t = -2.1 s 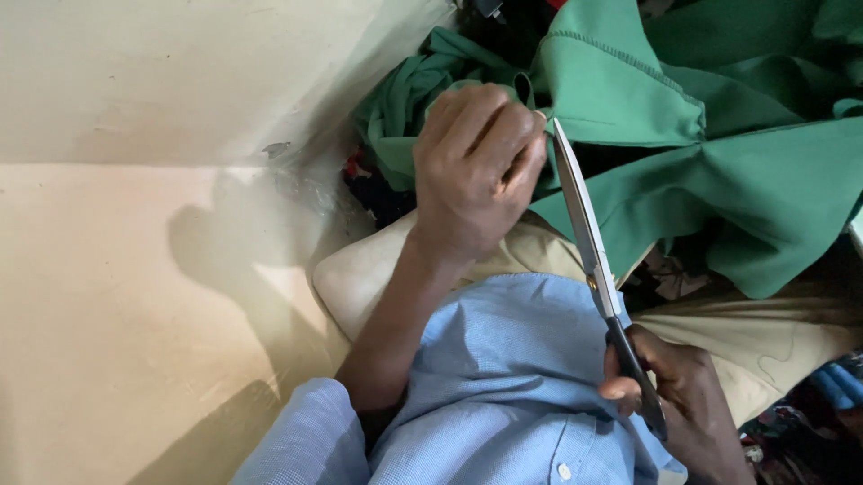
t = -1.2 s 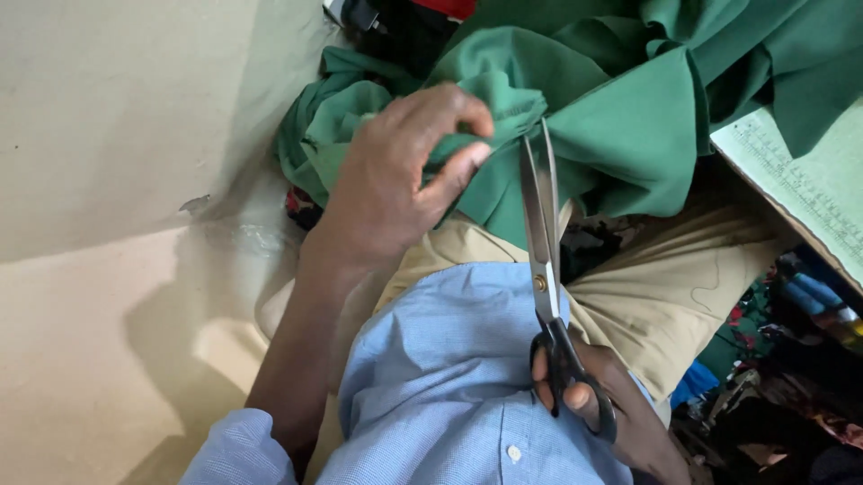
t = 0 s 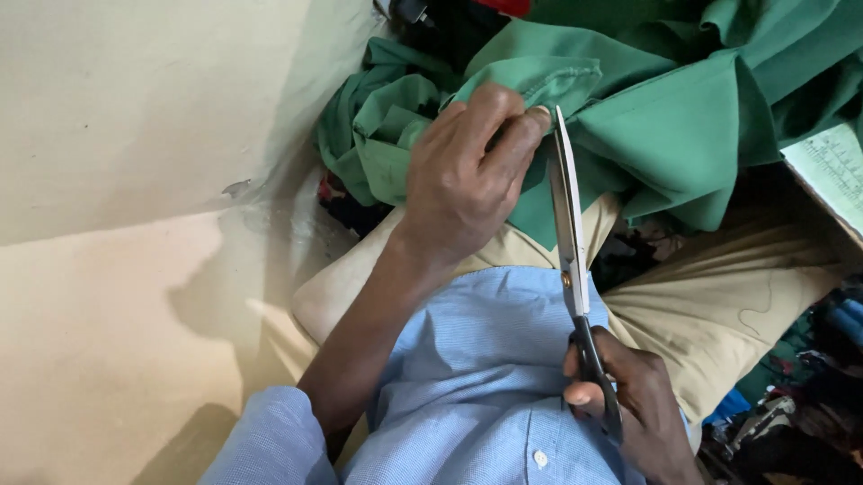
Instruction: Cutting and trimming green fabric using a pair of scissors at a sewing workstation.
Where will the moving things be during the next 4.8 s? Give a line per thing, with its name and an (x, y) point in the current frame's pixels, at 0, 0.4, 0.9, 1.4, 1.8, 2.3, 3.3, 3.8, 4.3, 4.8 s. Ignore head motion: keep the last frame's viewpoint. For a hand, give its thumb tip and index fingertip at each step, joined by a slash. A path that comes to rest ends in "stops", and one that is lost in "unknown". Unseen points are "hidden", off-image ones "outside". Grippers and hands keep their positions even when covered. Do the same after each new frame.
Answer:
black-handled tailor's scissors: (574, 278) (577, 290) (591, 294) (546, 244) (553, 244) (591, 248) (557, 264) (553, 269) (550, 275) (513, 286)
green fabric garment: (600, 108) (596, 113) (598, 114) (553, 110) (514, 115) (522, 120) (589, 121) (542, 114) (533, 110) (533, 116)
left hand: (543, 110)/(530, 131) (527, 120)/(520, 112) (529, 139)/(521, 127) (438, 113)/(425, 104) (402, 99)/(400, 131) (410, 94)/(397, 117) (497, 119)/(486, 119) (460, 110)/(453, 146) (462, 108)/(460, 135) (429, 80)/(457, 74)
right hand: (573, 385)/(570, 386) (587, 391)/(583, 404) (615, 401)/(589, 405) (591, 358)/(571, 358) (578, 360)/(585, 348) (615, 358)/(640, 360) (601, 363)/(566, 380) (594, 383)/(572, 386) (561, 380)/(578, 407) (555, 350)/(554, 384)

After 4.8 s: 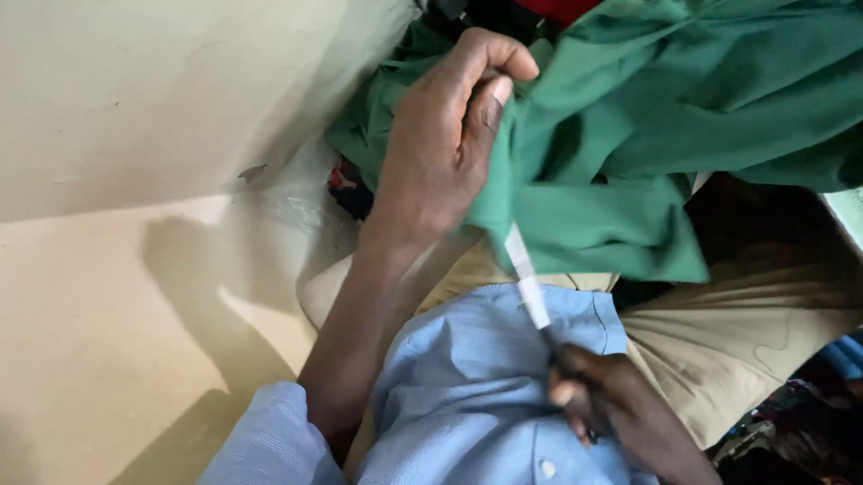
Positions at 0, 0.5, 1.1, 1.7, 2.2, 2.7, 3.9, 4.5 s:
black-handled tailor's scissors: (533, 296) (588, 276) (599, 235) (610, 233) (609, 267) (577, 279) (552, 291) (585, 271)
green fabric garment: (607, 135) (594, 117) (537, 110) (532, 119) (626, 121) (650, 116) (607, 108) (615, 116)
left hand: (505, 86)/(525, 80) (480, 93)/(479, 91) (418, 97)/(430, 106) (410, 98)/(405, 113) (495, 129)/(464, 137) (522, 112)/(521, 101) (517, 107)/(514, 117) (544, 112)/(523, 97)
right hand: (572, 365)/(567, 399) (613, 380)/(600, 385) (620, 360)/(629, 332) (642, 343)/(651, 338) (618, 367)/(611, 383) (610, 384)/(563, 389) (569, 403)/(553, 417) (618, 387)/(581, 385)

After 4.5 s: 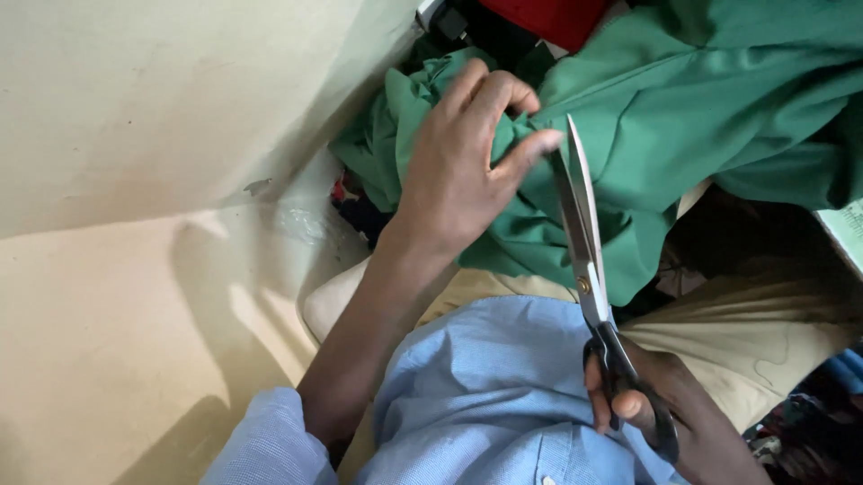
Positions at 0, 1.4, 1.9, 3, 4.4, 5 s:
black-handled tailor's scissors: (591, 284) (659, 284) (654, 307) (638, 301) (607, 327) (657, 285)
green fabric garment: (620, 135) (578, 140) (688, 128) (671, 109) (650, 127) (658, 93)
left hand: (551, 130)/(530, 116) (519, 154)/(512, 130) (628, 144)/(619, 140) (629, 116)/(611, 145) (606, 147)/(603, 136) (563, 104)/(592, 103)
right hand: (626, 400)/(587, 398) (658, 390)/(672, 397) (664, 419)/(620, 418) (669, 422)/(617, 412) (617, 428)/(625, 438) (674, 381)/(652, 393)

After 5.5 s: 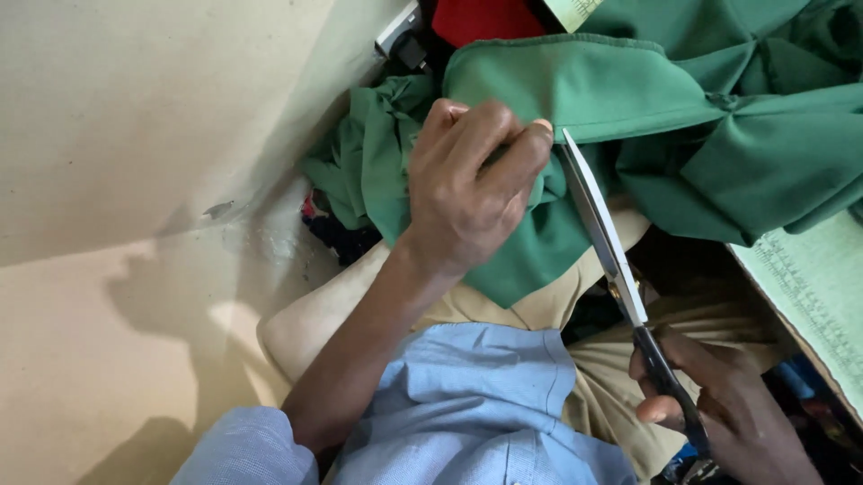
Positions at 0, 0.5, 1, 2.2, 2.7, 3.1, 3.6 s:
black-handled tailor's scissors: (624, 287) (635, 305) (664, 309) (655, 304) (650, 310) (718, 334) outside
green fabric garment: (600, 115) (606, 122) (683, 152) (770, 127) (744, 132) (785, 139) (779, 108)
left hand: (535, 115)/(540, 146) (546, 130)/(544, 134) (593, 140)/(610, 123) (715, 136)/(685, 164) (703, 134)/(684, 147) (765, 84)/(772, 88) outside
right hand: (634, 399)/(638, 389) (649, 402)/(670, 424) (662, 409)/(625, 414) (665, 416)/(608, 406) (647, 406)/(613, 423) (710, 444)/(648, 440) outside

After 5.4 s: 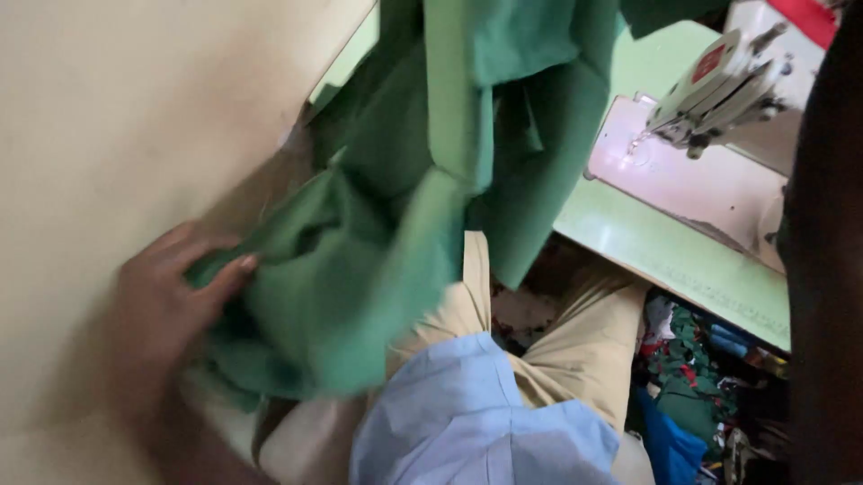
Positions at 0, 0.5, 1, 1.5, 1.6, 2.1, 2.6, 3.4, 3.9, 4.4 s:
black-handled tailor's scissors: hidden (609, 121) (631, 151) (443, 309) (439, 346) (446, 335) (458, 329) (492, 324) (475, 333) (462, 328)
green fabric garment: (418, 195) (440, 194) (465, 206) (441, 236) (419, 239) (391, 234) (378, 237) (436, 230) (435, 229) (422, 225)
left hand: (238, 262)/(232, 266) (367, 270)/(362, 261) (385, 289)/(385, 286) (352, 287)/(345, 274) (340, 279)/(336, 264) (326, 260)/(324, 264) (317, 256)/(326, 277) (415, 267)/(393, 252) (391, 249)/(391, 248) (377, 241)/(379, 263)
right hand: (675, 52)/(660, 68) (593, 161)/(582, 182) (575, 205)/(587, 212) (474, 375)/(493, 399) (475, 409)/(492, 422) (486, 409)/(491, 402) (498, 407)/(519, 403) (518, 385)/(537, 406) (514, 390)/(507, 419) (505, 370)/(502, 411)

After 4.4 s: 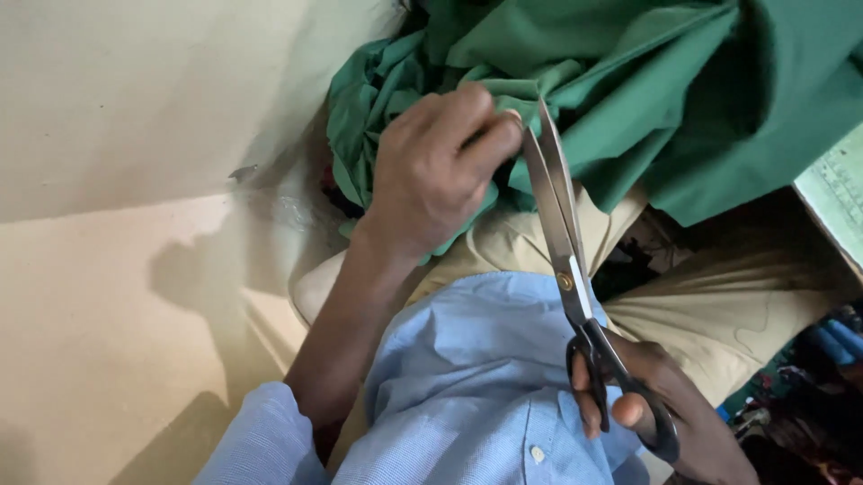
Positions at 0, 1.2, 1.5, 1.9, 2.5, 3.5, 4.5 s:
black-handled tailor's scissors: (572, 280) (592, 270) (584, 257) (618, 249) (669, 266) (606, 273) (629, 302)
green fabric garment: (593, 101) (587, 99) (571, 88) (545, 89) (577, 94) (645, 79) (649, 71)
left hand: (501, 103)/(490, 144) (509, 113)/(512, 105) (464, 114)/(468, 123) (445, 103)/(453, 135) (508, 165)/(501, 126) (535, 71)/(549, 110) (585, 75)/(566, 73)
right hand: (626, 395)/(575, 397) (620, 376)/(595, 389) (598, 376)/(603, 370) (636, 378)/(653, 351) (684, 382)/(682, 382) (641, 398)/(588, 382) (644, 411)/(618, 415)

